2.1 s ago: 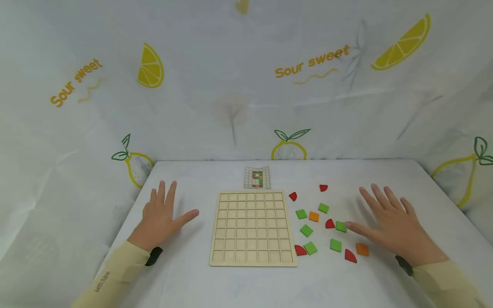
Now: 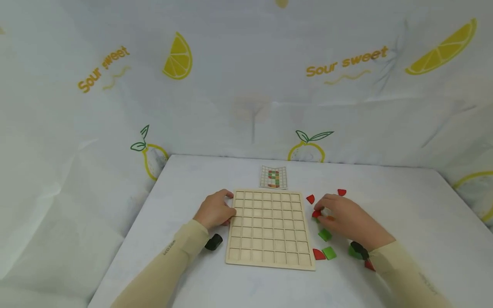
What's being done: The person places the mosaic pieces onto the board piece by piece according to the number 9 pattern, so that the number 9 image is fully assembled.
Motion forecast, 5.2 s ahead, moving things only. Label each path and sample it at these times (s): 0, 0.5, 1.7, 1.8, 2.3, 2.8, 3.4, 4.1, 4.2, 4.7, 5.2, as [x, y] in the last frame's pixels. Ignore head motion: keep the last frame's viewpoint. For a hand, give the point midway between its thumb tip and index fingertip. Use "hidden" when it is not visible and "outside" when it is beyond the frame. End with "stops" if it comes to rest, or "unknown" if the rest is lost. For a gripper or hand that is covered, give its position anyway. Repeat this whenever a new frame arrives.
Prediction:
red quarter-circle tile: [316, 214] [274, 204] [258, 203] stops
right hand: [324, 218] [281, 207] [264, 205] [264, 206] [264, 206] [265, 206] [264, 207] [264, 207] [263, 207] [288, 207] [346, 228]

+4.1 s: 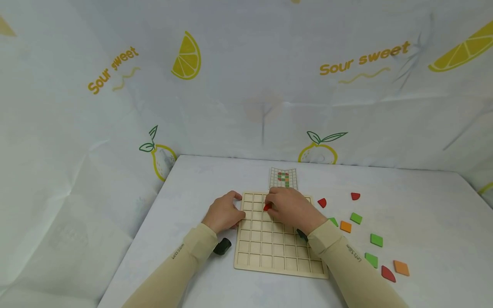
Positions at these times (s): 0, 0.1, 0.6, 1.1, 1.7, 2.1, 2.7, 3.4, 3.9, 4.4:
green square tile: [377, 240] [377, 240] [377, 240] [378, 239] [379, 239] [380, 239] [364, 230] [301, 207] [279, 208] [277, 208]
right hand: [273, 211] [273, 211] [298, 211] [361, 235] [383, 246] [387, 247] [371, 235] [306, 212] [284, 209] [283, 211]

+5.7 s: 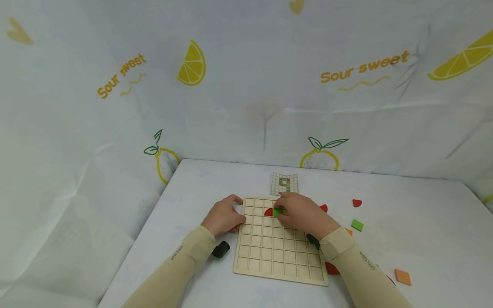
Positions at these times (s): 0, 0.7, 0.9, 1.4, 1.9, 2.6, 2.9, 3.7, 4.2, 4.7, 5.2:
red quarter-circle tile: [357, 203] [357, 203] [357, 203] [357, 203] [358, 202] [361, 201] [361, 200] [312, 203] [291, 209] [287, 212] [287, 212]
right hand: [284, 214] [299, 207] [317, 205] [356, 202] [368, 207] [369, 207] [367, 207] [318, 209] [297, 215] [294, 217] [293, 216]

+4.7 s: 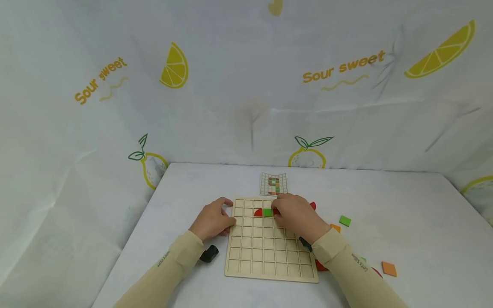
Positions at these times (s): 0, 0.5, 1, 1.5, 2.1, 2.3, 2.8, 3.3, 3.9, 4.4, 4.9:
green square tile: [345, 221] [345, 221] [345, 221] [345, 221] [345, 221] [345, 221] [347, 218] [346, 218] [343, 216] [317, 209] [293, 207]
right hand: [282, 216] [281, 215] [281, 215] [284, 213] [327, 218] [341, 219] [353, 225] [353, 225] [349, 222] [322, 215] [298, 212]

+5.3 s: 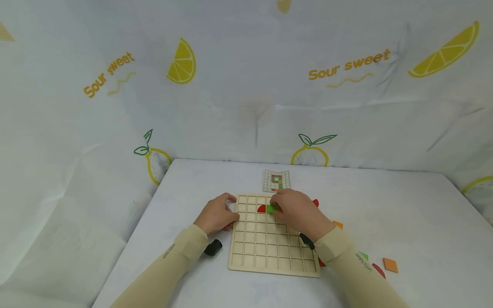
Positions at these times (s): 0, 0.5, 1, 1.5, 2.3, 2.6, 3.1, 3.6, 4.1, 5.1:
green square tile: [274, 210] [262, 216] stops
right hand: [281, 212] [267, 219] [266, 220] [265, 220] [266, 219] [265, 219] [266, 219] [277, 216] [317, 219] [329, 226]

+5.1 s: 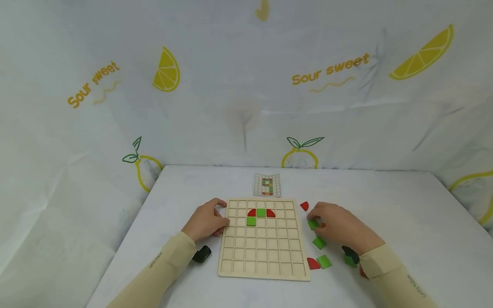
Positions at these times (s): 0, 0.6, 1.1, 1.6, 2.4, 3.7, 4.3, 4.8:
green square tile: [313, 224] [312, 221] [296, 217] [275, 220] [270, 221] stops
right hand: [317, 228] [319, 224] [301, 222] [280, 223] [277, 225] [277, 224] [312, 236] [345, 256]

